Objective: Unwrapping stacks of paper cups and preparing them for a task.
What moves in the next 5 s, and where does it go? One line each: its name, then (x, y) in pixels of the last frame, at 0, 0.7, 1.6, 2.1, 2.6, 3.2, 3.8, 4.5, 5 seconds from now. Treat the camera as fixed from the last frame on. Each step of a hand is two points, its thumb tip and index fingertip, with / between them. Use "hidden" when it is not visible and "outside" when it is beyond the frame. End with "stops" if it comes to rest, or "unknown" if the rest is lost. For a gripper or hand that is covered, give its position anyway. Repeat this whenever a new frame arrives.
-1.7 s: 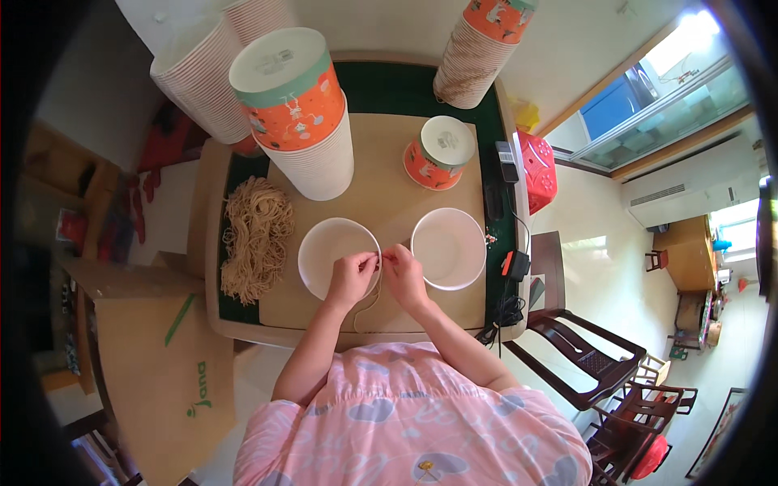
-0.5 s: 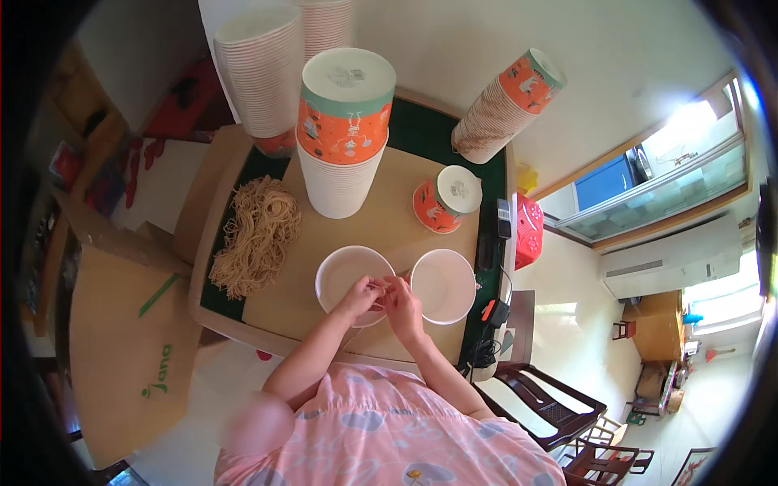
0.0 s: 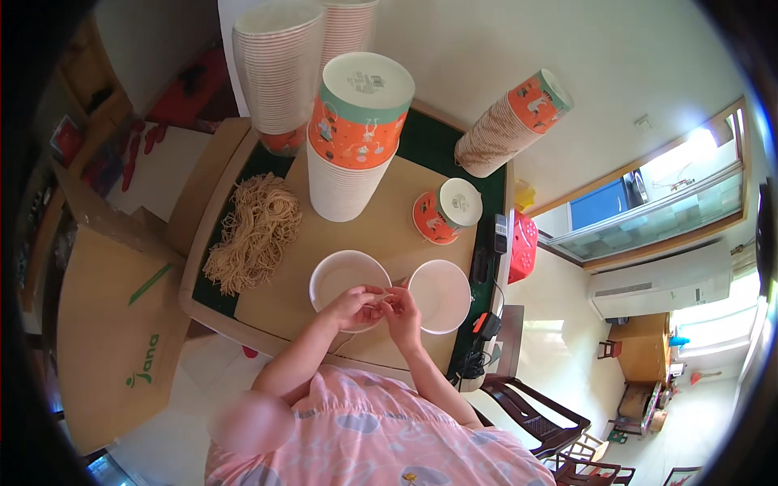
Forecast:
orange and green paper tub with white inside: (349, 289) (348, 292) (347, 292) (347, 292) (347, 294) (345, 294) (335, 296) stops
left hand: (376, 295)/(381, 293) (379, 297)/(378, 307) (374, 303)/(373, 307) (376, 297)/(375, 307) (377, 299)/(374, 308) (375, 302)/(377, 305) (371, 319)/(372, 316) (368, 312)/(366, 310) (365, 306)/(364, 304)
right hand: (383, 303)/(387, 291) (380, 307)/(387, 300) (394, 315)/(393, 313) (385, 309)/(390, 301) (378, 316)/(382, 311) (374, 319)/(378, 317) (380, 309)/(390, 307) (374, 311)/(381, 301) (373, 309)/(384, 302)

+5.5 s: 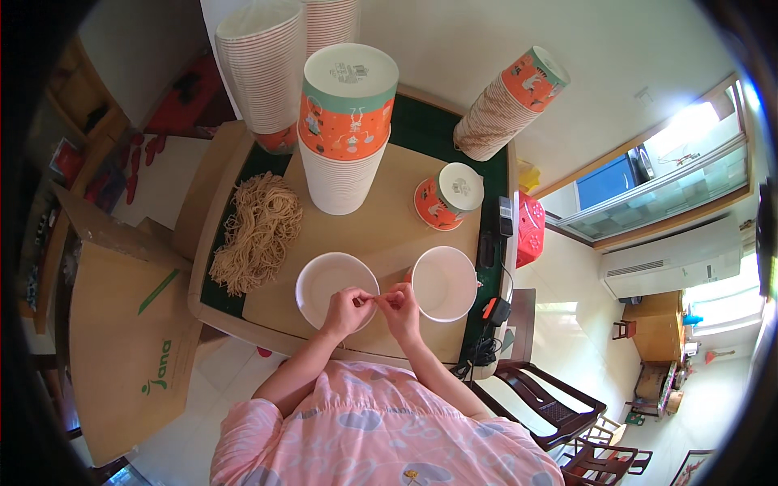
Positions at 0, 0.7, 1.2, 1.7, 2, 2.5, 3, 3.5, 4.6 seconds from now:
orange and green paper tub with white inside: (337, 292) (334, 292) (335, 294) (335, 294) (333, 295) (338, 284) (338, 282) (344, 278) (349, 272)
piece of tan twine: (373, 298) (364, 298) (365, 299) (361, 297) (362, 295) (359, 297) (362, 294) (376, 310) (387, 268)
left hand: (372, 300)/(370, 298) (364, 297)/(364, 297) (362, 298)/(360, 296) (359, 294)/(359, 294) (361, 291)/(360, 295) (357, 289)/(355, 291) (358, 285)/(356, 286) (371, 318)/(368, 320) (308, 284)/(316, 280)
right hand: (378, 299)/(389, 293) (371, 303)/(373, 298) (373, 303)/(374, 298) (366, 301)/(369, 296) (367, 300)/(369, 295) (367, 300)/(371, 298) (367, 298)/(368, 294) (382, 311)/(383, 307) (397, 264)/(397, 263)

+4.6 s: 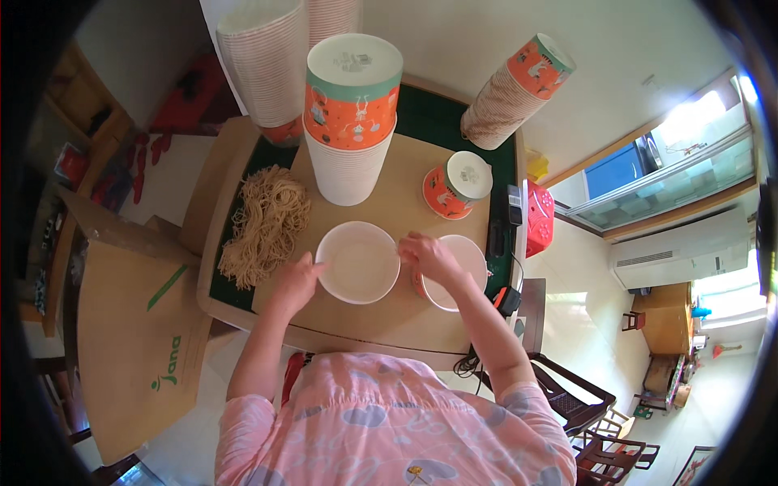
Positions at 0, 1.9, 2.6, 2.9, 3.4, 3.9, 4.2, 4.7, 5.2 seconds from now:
orange and green paper tub with white inside: (357, 262) (366, 259) (348, 256) (346, 259) (342, 267) (342, 261) stops
piece of tan twine: (396, 258) (381, 334) (374, 297) (372, 283) (370, 279) (367, 278) (364, 280) (374, 280) (376, 281)
left hand: (316, 276)/(324, 272) (382, 297)/(384, 281) (364, 286)/(362, 283) (361, 284)/(361, 277) (358, 278)/(360, 267) (358, 280)/(358, 275) (362, 281)/(363, 275) (367, 284)/(371, 277) (371, 284)/(374, 275)
right hand: (406, 253)/(406, 253) (392, 365)/(386, 367) (386, 298)/(387, 294) (378, 286)/(381, 279) (374, 292)/(376, 286) (371, 294)/(375, 289) (372, 297)/(375, 293) (379, 285)/(383, 281) (381, 286)/(386, 282)

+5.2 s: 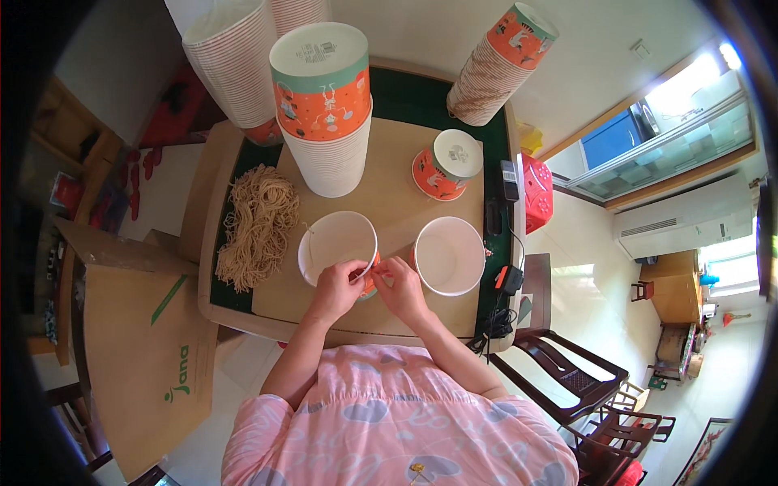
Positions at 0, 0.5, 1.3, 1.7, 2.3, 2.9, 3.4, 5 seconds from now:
orange and green paper tub with white inside: (339, 253) (341, 253) (352, 264) (358, 274) (360, 276) (362, 271) (365, 274) (341, 278)
piece of tan twine: (370, 271) (372, 271) (394, 271) (398, 276) (388, 270) (396, 279) (394, 286) (383, 280)
left hand: (365, 275)/(367, 265) (366, 277)/(368, 267) (388, 273)/(386, 272) (389, 274)/(387, 276) (385, 267)/(385, 273) (396, 266)/(391, 281) (397, 278)/(397, 285) (381, 280)/(379, 279)
right hand: (375, 275)/(380, 271) (377, 275)/(381, 270) (398, 271)/(399, 266) (402, 276)/(405, 267) (396, 280)/(394, 267) (402, 286)/(401, 279) (398, 289)/(399, 284) (390, 281)/(398, 268)

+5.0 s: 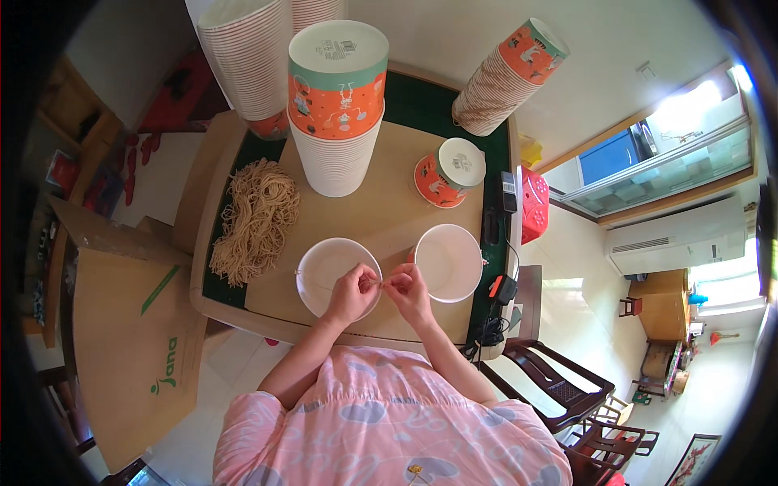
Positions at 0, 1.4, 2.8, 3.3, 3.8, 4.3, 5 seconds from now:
piece of tan twine: (381, 283) (372, 284) (366, 279) (377, 282) (377, 287) (384, 291) (367, 261)
left hand: (379, 283)/(376, 282) (369, 284)/(366, 282) (360, 273)/(359, 275) (372, 279)/(370, 282) (376, 293)/(372, 294) (386, 303)/(382, 304) (304, 257)/(307, 260)
right hand: (387, 284)/(396, 272) (376, 288)/(376, 284) (374, 285)/(376, 282) (378, 288)/(380, 281) (383, 291)/(384, 285) (383, 286)/(383, 283) (367, 264)/(369, 265)

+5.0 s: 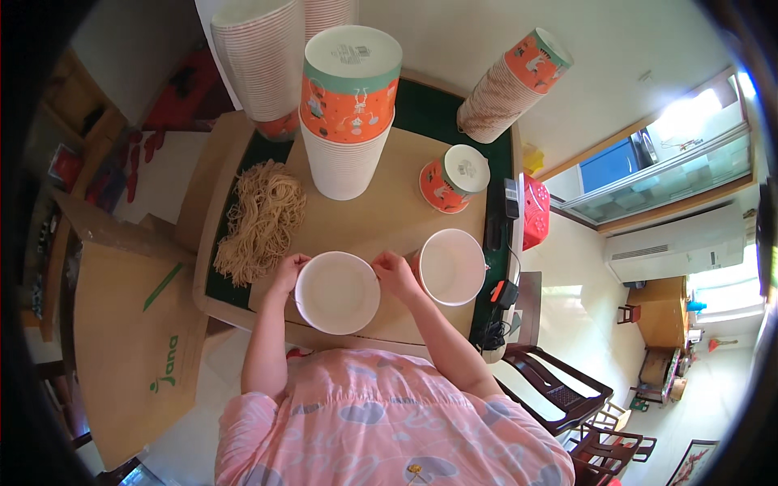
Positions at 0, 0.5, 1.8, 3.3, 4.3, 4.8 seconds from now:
orange and green paper tub with white inside: (337, 293) (353, 274) (479, 162) (459, 176) stops
orange and green paper tub with white inside: (451, 267) (451, 267) (451, 267) (407, 263) stops
piece of tan twine: hidden hidden hidden hidden (229, 218) (364, 320)
left hand: (310, 258)/(313, 262) (336, 265)/(341, 253) (441, 159)/(448, 144) (279, 221)/(275, 219) (208, 217)/(206, 215) (362, 313)/(357, 315)
right hand: (373, 267)/(374, 268) (393, 263)/(390, 257) (479, 193)/(477, 179) (447, 259)/(453, 246) (445, 282)/(442, 273) (371, 308)/(362, 311)

